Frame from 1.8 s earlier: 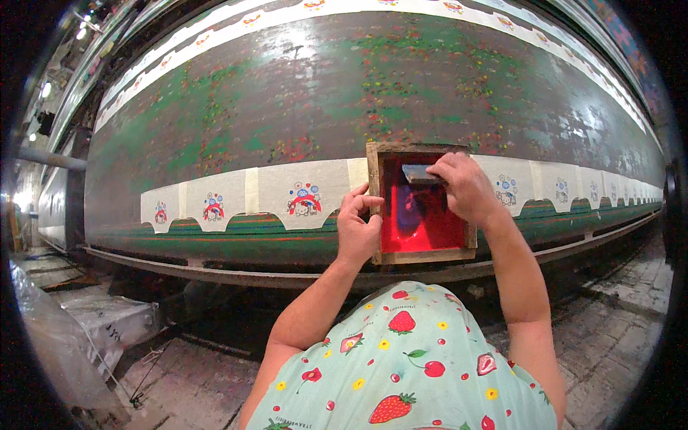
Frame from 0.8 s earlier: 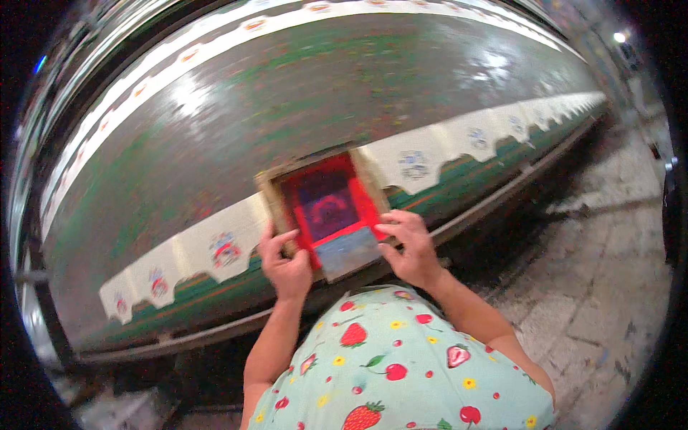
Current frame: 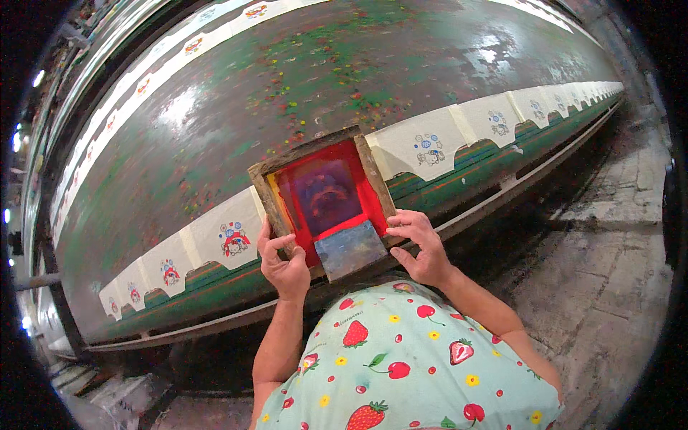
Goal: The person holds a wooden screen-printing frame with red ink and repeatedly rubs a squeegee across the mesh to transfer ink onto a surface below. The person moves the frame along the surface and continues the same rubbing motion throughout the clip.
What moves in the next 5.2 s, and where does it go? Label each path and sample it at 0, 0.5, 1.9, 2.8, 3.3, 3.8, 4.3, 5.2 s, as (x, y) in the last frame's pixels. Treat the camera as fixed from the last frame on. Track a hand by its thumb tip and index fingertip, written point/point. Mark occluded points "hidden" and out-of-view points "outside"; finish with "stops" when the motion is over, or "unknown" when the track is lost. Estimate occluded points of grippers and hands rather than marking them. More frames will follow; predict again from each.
wooden screen-printing frame: (324, 200) (326, 203) (333, 203) (327, 198) (386, 170) (426, 156) (427, 159) (417, 161)
flat blue-gray squeegee: (350, 250) (349, 248) (322, 184) (349, 246) (409, 219) (448, 199) (446, 199) (434, 170)
left hand: (295, 247)/(292, 237) (294, 245)/(290, 235) (295, 233)/(279, 209) (298, 240)/(289, 218) (351, 217)/(350, 201) (388, 199)/(389, 187) stops
right hand: (392, 251)/(390, 232) (392, 250)/(389, 230) (348, 184)/(328, 179) (369, 260)/(362, 240) (441, 218)/(444, 197) (480, 204)/(482, 182) (489, 204)/(491, 186) (451, 166)/(438, 162)

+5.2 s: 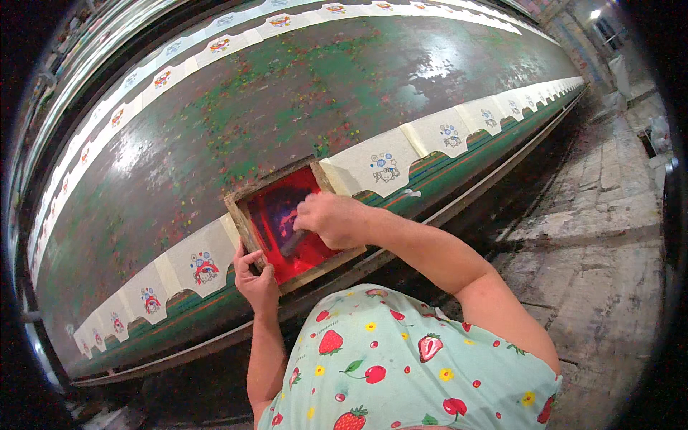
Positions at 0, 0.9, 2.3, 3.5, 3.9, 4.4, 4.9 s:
wooden screen-printing frame: (294, 224) (295, 223) (292, 224) (381, 177) (381, 177) (372, 182) (375, 180)
flat blue-gray squeegee: (298, 236) (318, 256) (320, 261) (404, 213) stops
left hand: (267, 264)/(261, 253) (278, 256)/(259, 240) (274, 260)/(259, 238) (350, 218)/(349, 207) (350, 220)/(347, 209) (350, 221)/(348, 211) (356, 219)/(355, 208)
right hand: (318, 229)/(303, 227) (336, 265)/(320, 257) (357, 256)/(352, 236) (440, 214)/(438, 195) (443, 212)/(440, 195) (428, 222)/(418, 214) (422, 215)/(408, 208)

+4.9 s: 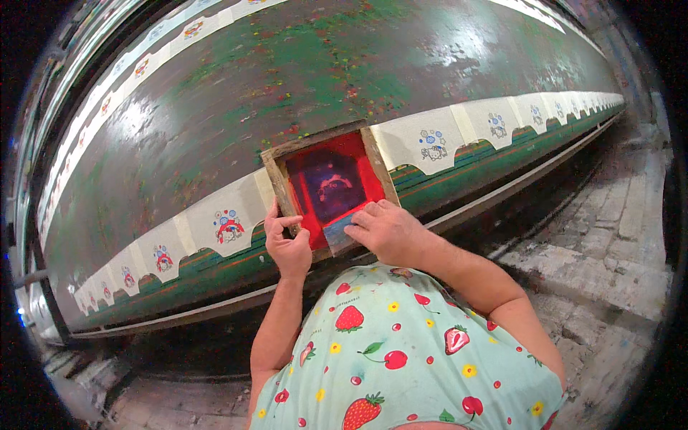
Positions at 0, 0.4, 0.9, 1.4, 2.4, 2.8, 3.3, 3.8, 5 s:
wooden screen-printing frame: (330, 188) (341, 185) (341, 186) (338, 190) (417, 154) (427, 153) (428, 153) (419, 156) (423, 154)
flat blue-gray squeegee: (348, 231) (330, 168) (339, 187) (354, 232) (435, 197) (445, 194) (445, 194) (445, 192) (438, 173)
left hand: (301, 229)/(300, 219) (313, 226)/(310, 214) (312, 225)/(312, 215) (308, 219)/(300, 198) (380, 190)/(383, 180) (389, 188)/(390, 178) (386, 187)/(384, 178) (390, 187)/(390, 178) (397, 188)/(400, 179)
right hand: (369, 241)/(354, 230) (360, 163)/(337, 160) (364, 192)/(342, 184) (371, 249)/(356, 235) (463, 205)/(468, 186) (477, 203)/(480, 185) (480, 201)/(484, 185) (456, 204)/(448, 193) (454, 182)/(444, 173)

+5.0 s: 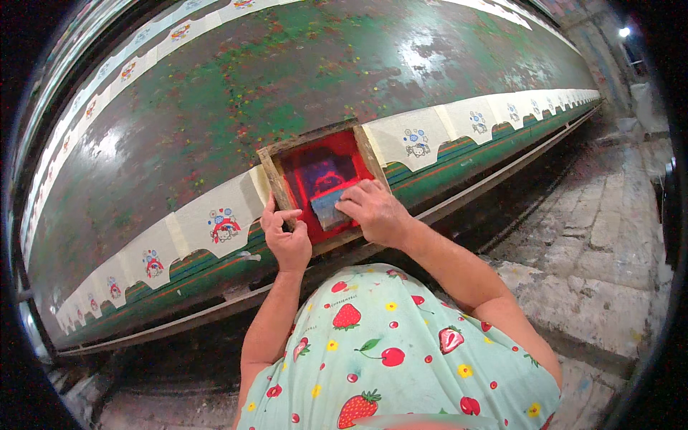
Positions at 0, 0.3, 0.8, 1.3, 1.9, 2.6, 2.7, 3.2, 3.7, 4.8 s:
wooden screen-printing frame: (325, 185) (326, 186) (365, 164) (412, 151) (399, 159) (405, 153) (406, 153) (409, 155) (409, 153) (468, 129)
flat blue-gray squeegee: (335, 206) (344, 227) (387, 208) (430, 188) (436, 189) (426, 173) (418, 155) (407, 135) (428, 182) (484, 162)
left hand: (298, 222)/(298, 214) (294, 221)/(295, 212) (330, 203)/(332, 194) (377, 183)/(378, 175) (374, 189)/(374, 181) (380, 184)/(381, 175) (381, 184)/(381, 176) (382, 186)/(384, 178) (384, 183)/(386, 175) (445, 155)/(447, 149)
right hand: (355, 215)/(342, 206) (359, 242)/(347, 229) (415, 208)/(419, 189) (458, 191)/(460, 173) (453, 208)/(452, 191) (443, 171)/(430, 167) (438, 155)/(423, 152) (423, 141)/(412, 134) (440, 192)/(429, 181) (501, 164)/(503, 149)

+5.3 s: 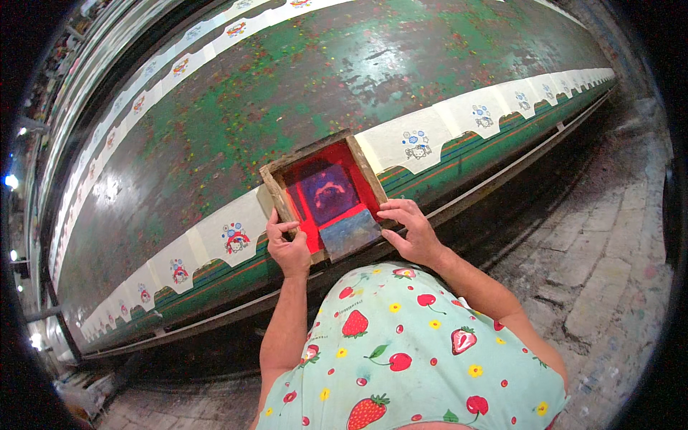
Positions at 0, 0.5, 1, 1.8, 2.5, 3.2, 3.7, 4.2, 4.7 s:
wooden screen-printing frame: (327, 196) (328, 196) (334, 195) (333, 196) (340, 185) (411, 153) (403, 158) (404, 157) (410, 156)
flat blue-gray squeegee: (350, 234) (343, 234) (320, 194) (335, 228) (369, 222) (460, 174) (465, 171) (457, 172) (432, 151)
left hand: (299, 230)/(294, 224) (302, 231)/(299, 225) (310, 227)/(308, 221) (312, 227)/(311, 221) (315, 224)/(314, 217) (381, 188)/(379, 180) (379, 190)/(376, 183) (381, 191)/(379, 186) (382, 184)/(380, 178)
right hand: (384, 234)/(381, 215) (358, 248)/(347, 235) (355, 186)/(335, 183) (361, 232)/(345, 223) (397, 220)/(398, 200) (464, 188)/(465, 170) (463, 195)/(462, 178) (444, 198)/(434, 190) (439, 157)/(424, 155)

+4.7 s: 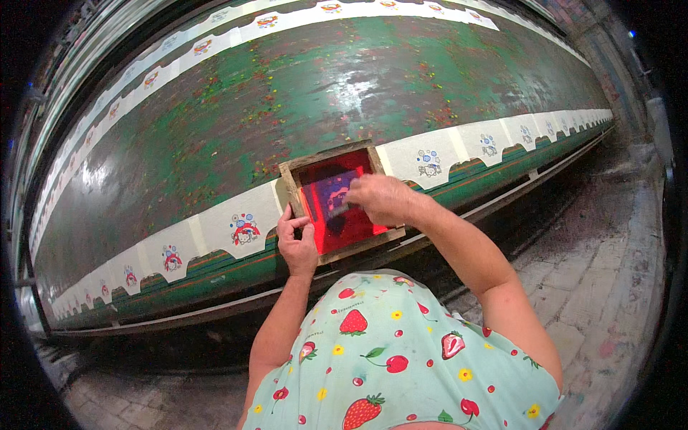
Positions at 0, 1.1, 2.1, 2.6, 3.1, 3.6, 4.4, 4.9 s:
wooden screen-printing frame: (341, 200) (341, 201) (415, 173) (415, 174) (410, 175) (412, 174) (422, 177) (419, 175)
flat blue-gray squeegee: (343, 207) (349, 237) (460, 200) (463, 198) (463, 196) (451, 199) (424, 142) (439, 176)
left hand: (307, 225)/(305, 220) (306, 224)/(302, 213) (386, 202)/(389, 192) (386, 199)/(386, 191) (382, 201)/(381, 196) (386, 201)/(383, 194) (391, 188)/(373, 166) (390, 188)/(372, 166)
right hand: (366, 207)/(352, 203) (363, 247)/(351, 236) (587, 248)/(595, 228) (598, 220)/(602, 208) (501, 207)/(502, 202) (449, 219)/(442, 209) (437, 146)/(427, 140) (446, 186)/(444, 183)

